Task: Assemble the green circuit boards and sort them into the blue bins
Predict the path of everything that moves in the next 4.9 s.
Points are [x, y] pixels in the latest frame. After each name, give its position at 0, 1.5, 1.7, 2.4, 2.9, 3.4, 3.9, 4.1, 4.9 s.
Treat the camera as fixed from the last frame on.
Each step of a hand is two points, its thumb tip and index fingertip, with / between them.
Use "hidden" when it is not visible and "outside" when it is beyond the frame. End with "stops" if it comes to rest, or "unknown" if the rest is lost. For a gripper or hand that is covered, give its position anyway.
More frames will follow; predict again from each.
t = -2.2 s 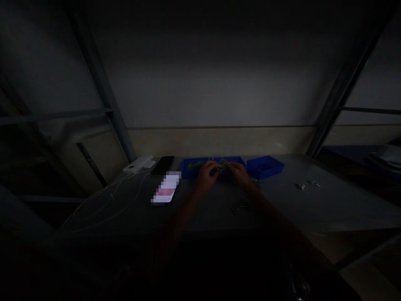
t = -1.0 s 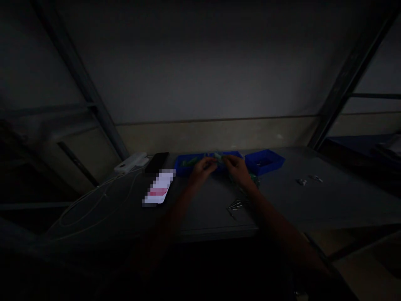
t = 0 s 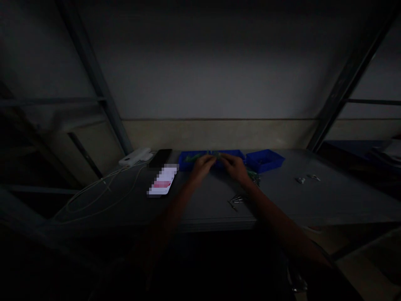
green circuit board: hidden hidden hidden hidden hidden hidden [226, 174] [223, 173] [214, 160]
left hand: [215, 157]/[215, 160] [216, 166]/[223, 158] [214, 157]/[216, 157] [182, 148]/[185, 144] [192, 154]/[191, 151] [217, 168]/[222, 164] [219, 171]/[222, 169] [219, 167]/[220, 163] [213, 161]/[216, 163]
right hand: [222, 159]/[216, 158] [221, 157]/[221, 163] [224, 161]/[218, 158] [227, 157]/[224, 153] [236, 155]/[233, 155] unknown

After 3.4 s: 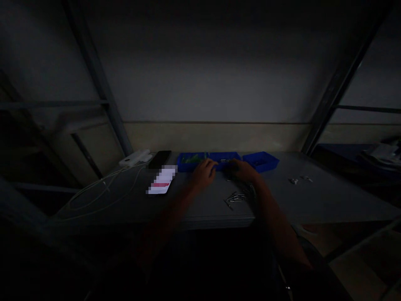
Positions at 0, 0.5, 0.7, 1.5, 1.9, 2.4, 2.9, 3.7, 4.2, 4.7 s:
green circuit board: hidden [222, 174] [220, 173] [211, 160] [216, 163] [211, 162] [215, 161] [211, 160] [216, 162] [210, 163]
left hand: [214, 169]/[219, 164] [216, 171]/[219, 170] [216, 168]/[217, 163] [210, 162]/[213, 164] [210, 168]/[218, 162] [207, 158]/[211, 166] [210, 164]/[214, 159] [208, 160]/[209, 161] [209, 164]/[213, 163] [202, 155]/[210, 164]

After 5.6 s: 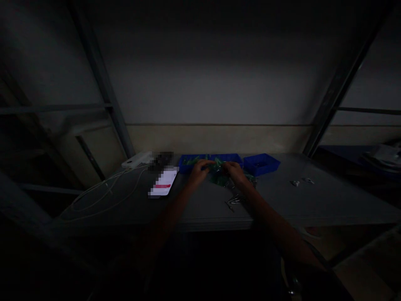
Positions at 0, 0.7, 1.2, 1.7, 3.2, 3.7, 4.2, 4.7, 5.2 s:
green circuit board: [217, 165] [212, 165] [213, 165] [215, 167] [213, 164] [215, 165] [193, 156] hidden hidden
left hand: [208, 169]/[214, 163] [211, 165]/[211, 165] [206, 168]/[211, 167] [210, 165]/[210, 167] [212, 166]/[213, 164] [207, 159]/[213, 162] [189, 153]/[188, 147] [186, 155]/[187, 154] [187, 156]/[186, 155]
right hand: [223, 164]/[223, 171] [223, 170]/[216, 165] [218, 165]/[217, 169] [220, 168]/[214, 164] [219, 169]/[215, 166] [219, 166]/[215, 167] [221, 169]/[215, 161] [216, 169]/[214, 168] [215, 173]/[213, 171]

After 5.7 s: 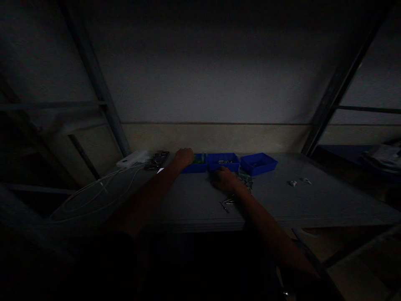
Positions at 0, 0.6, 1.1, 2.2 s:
green circuit board: hidden hidden [213, 176] [210, 168]
left hand: [193, 158]/[192, 156] [210, 172]/[208, 174] [209, 176]/[208, 170] [205, 166]/[206, 164]
right hand: [212, 181]/[213, 174] [216, 178]/[218, 171] [217, 174]/[213, 164] [215, 164]/[219, 171]

